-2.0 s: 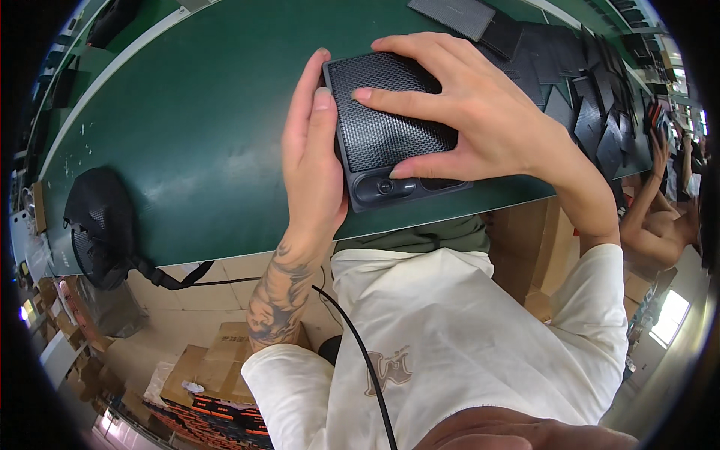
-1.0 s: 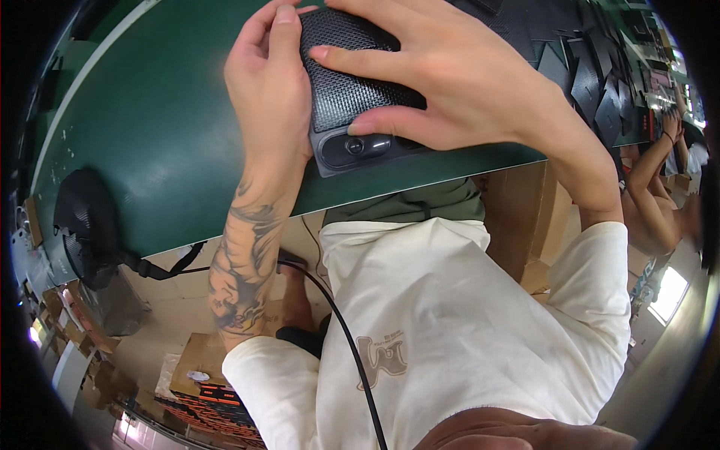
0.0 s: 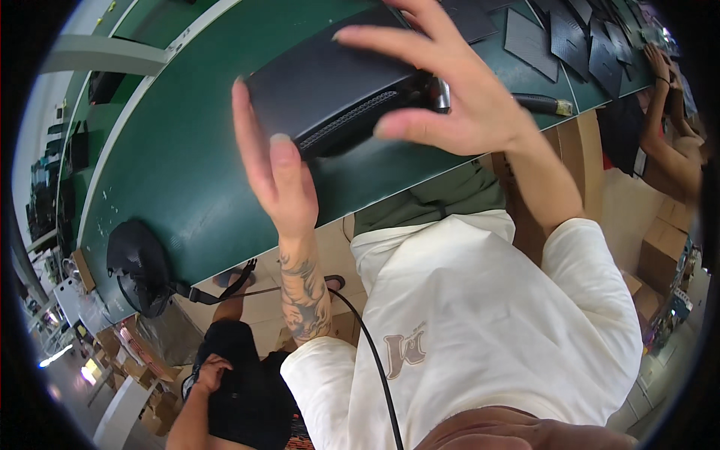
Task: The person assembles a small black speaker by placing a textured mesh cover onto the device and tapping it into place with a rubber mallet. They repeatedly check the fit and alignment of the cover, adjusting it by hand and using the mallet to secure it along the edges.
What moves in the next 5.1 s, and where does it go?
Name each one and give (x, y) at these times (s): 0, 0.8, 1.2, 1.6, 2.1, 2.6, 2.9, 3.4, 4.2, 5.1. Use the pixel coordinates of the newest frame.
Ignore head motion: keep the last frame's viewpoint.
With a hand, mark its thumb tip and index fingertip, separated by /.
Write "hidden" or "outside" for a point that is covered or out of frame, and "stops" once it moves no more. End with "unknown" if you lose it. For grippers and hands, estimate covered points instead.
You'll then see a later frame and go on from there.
black speaker with mesh cover: (338, 84) (338, 89) (335, 88) (340, 102) (345, 89) (354, 94) (345, 96) (334, 90) (333, 80) (353, 76)
left hand: (278, 139)/(235, 90) (314, 139)/(266, 89) (299, 122)/(253, 77) (320, 137)/(237, 81) (314, 127)/(246, 75) (325, 146)/(236, 84) (316, 133)/(240, 82) (299, 119)/(256, 73) (301, 117)/(278, 76) (291, 132)/(270, 83)
right hand: (380, 120)/(350, 29) (374, 102)/(362, 41) (363, 95)/(367, 30) (357, 115)/(378, 8) (357, 115)/(422, 15) (349, 123)/(423, 17) (342, 118)/(427, 16) (342, 94)/outside (372, 112)/(338, 37) (387, 113)/outside

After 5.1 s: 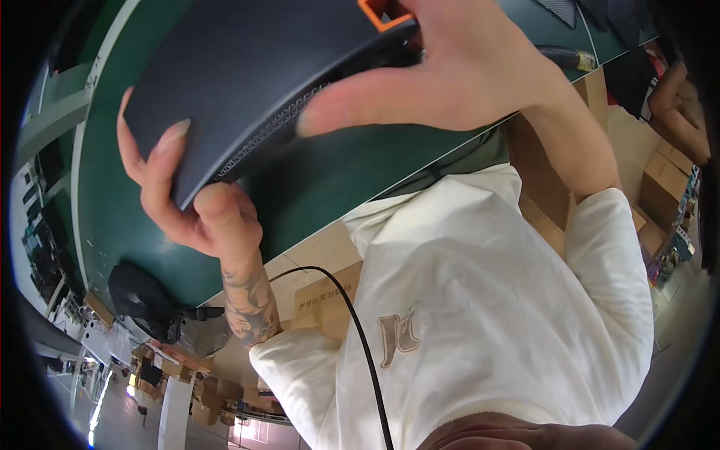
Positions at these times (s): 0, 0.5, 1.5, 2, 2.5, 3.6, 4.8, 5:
black speaker with mesh cover: (261, 84) (255, 90) (246, 89) (244, 89) (237, 112) (266, 78) (271, 77) (263, 79)
left hand: (205, 198)/(163, 125) (197, 199)/(143, 134) (124, 197)/(111, 113) (116, 210)/(104, 124) (106, 230)/(99, 138) (197, 189)/(108, 127) (238, 164)/(164, 96) (227, 152)/(138, 117)
right hand: (330, 137)/outside (319, 114)/outside (348, 125)/outside (342, 122)/outside (299, 132)/outside (287, 129)/outside (430, 59)/outside (317, 38)/outside

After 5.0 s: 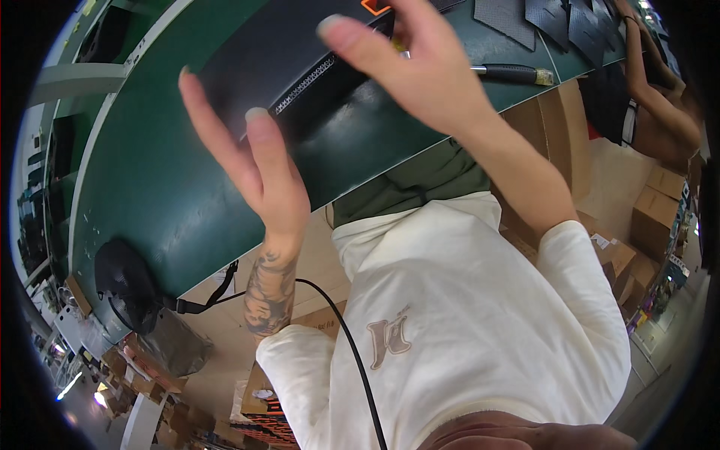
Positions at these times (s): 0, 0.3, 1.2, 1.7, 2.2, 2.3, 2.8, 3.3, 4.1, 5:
black speaker with mesh cover: (295, 65) (291, 75) (292, 81) (286, 61) (283, 85) (274, 81) (272, 82) (283, 75) (277, 73) (288, 75)
yellow-tipped rubber mallet: (481, 71) (481, 71) (481, 71) (481, 71) (481, 71) (481, 71) (481, 71) outside outside outside
left hand: (256, 113)/(191, 76) (273, 127)/(178, 97) (262, 118)/(198, 81) (246, 117)/(209, 77) (182, 72)/(203, 56) (185, 63)/(212, 48) (189, 69)/(205, 45) (219, 75)/(224, 56) (218, 77)/(209, 60) (212, 82)/(210, 67)
right hand: (336, 40)/outside (319, 55)/outside (322, 73)/(335, 3) (335, 73)/(312, 8) (264, 14)/outside (257, 7)/outside (333, 29)/outside (479, 18)/outside outside outside

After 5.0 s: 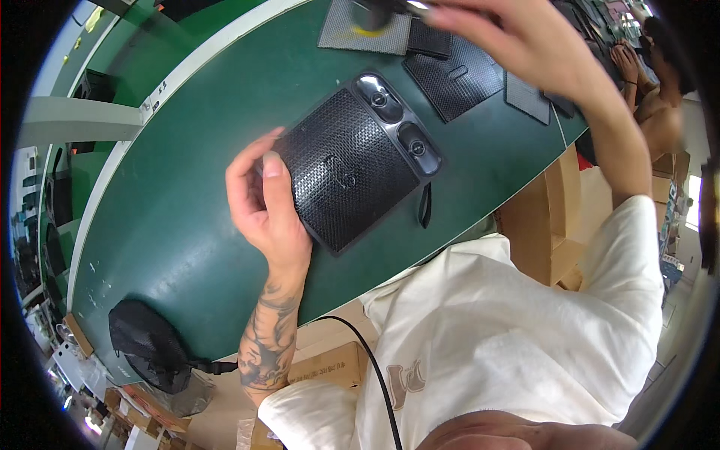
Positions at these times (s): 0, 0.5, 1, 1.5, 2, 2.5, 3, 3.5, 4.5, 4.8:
black speaker with mesh cover: (354, 163) (383, 171) (408, 189) (409, 189) (409, 189) (409, 191) (435, 186) (428, 182) (413, 181) (411, 179)
yellow-tipped rubber mallet: (405, 9) (480, 144) (516, 160) stops
left hand: (272, 161)/(265, 140) (357, 246)/(325, 251) (358, 251)/(321, 214) (362, 247)/(337, 204) (369, 248)/(347, 203) (355, 237)/(329, 182) (415, 213)/(409, 136) (406, 226)/(414, 121) (385, 236)/(350, 101) (388, 234)/(374, 107)
right hand: (451, 25)/(437, 11) (481, 147)/(477, 128) (445, 186)/(457, 112) (444, 168)/(457, 94) (451, 182)/(453, 101) (450, 189)/(452, 100) (463, 210)/(467, 93) (442, 220)/(444, 72) (435, 213)/(459, 124) (422, 212)/(447, 131)

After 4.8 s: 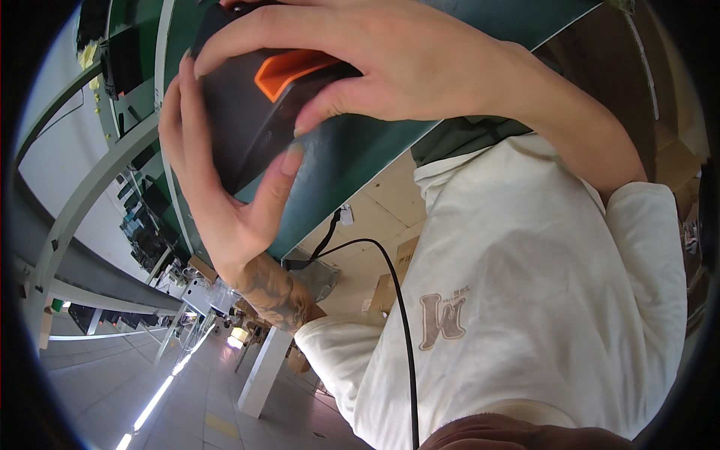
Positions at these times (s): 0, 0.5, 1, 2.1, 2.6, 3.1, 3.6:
black speaker with mesh cover: (259, 96) (258, 92) (296, 140) (298, 121) (292, 127) (276, 120) (285, 113)
yellow-tipped rubber mallet: outside outside outside (193, 131) (204, 187) (177, 172) (181, 113)
left hand: (296, 148)/(188, 66) (279, 134)/(193, 63) (227, 119)/(236, 85) (330, 168)/(302, 141) (338, 163)/(317, 151) (337, 161)/(316, 153) (332, 159)/(316, 148)
right hand: (307, 117)/(202, 57) (290, 119)/(202, 57) (267, 116)/(232, 45) (213, 104)/(189, 107) (212, 168)/(189, 168) (191, 156)/(161, 150) (190, 92)/(178, 76)

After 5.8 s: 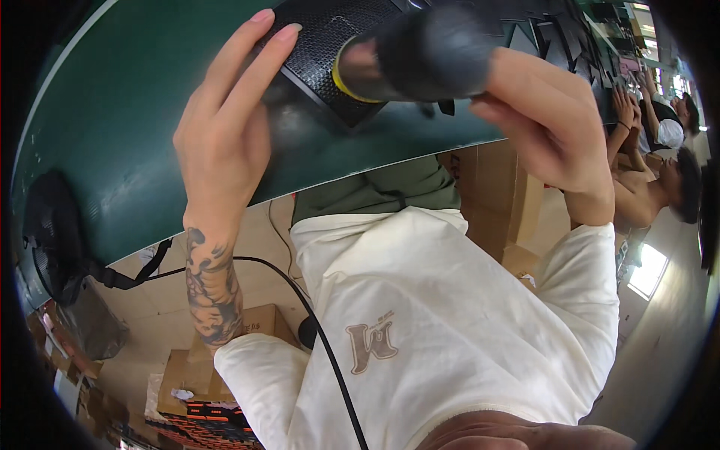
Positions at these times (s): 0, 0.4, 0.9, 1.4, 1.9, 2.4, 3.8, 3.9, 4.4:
black speaker with mesh cover: (343, 56) (353, 63) (340, 71) (333, 60) (350, 43) outside hidden hidden hidden
yellow-tipped rubber mallet: (439, 62) (424, 33) (308, 5) outside (492, 27) (460, 94) (466, 122) stops
left hand: (241, 89)/(291, 35) (256, 93)/(265, 23) (271, 95)/(237, 30) (259, 102)/(222, 37) (289, 153)/(247, 56) outside unknown
right hand: (475, 108)/(439, 68) (479, 76)/(444, 23) (395, 34)/outside (503, 6)/outside (512, 56)/(505, 19) (453, 106)/(456, 80) (433, 222)/(400, 202) (430, 222)/(396, 200) (427, 210)/(403, 182)

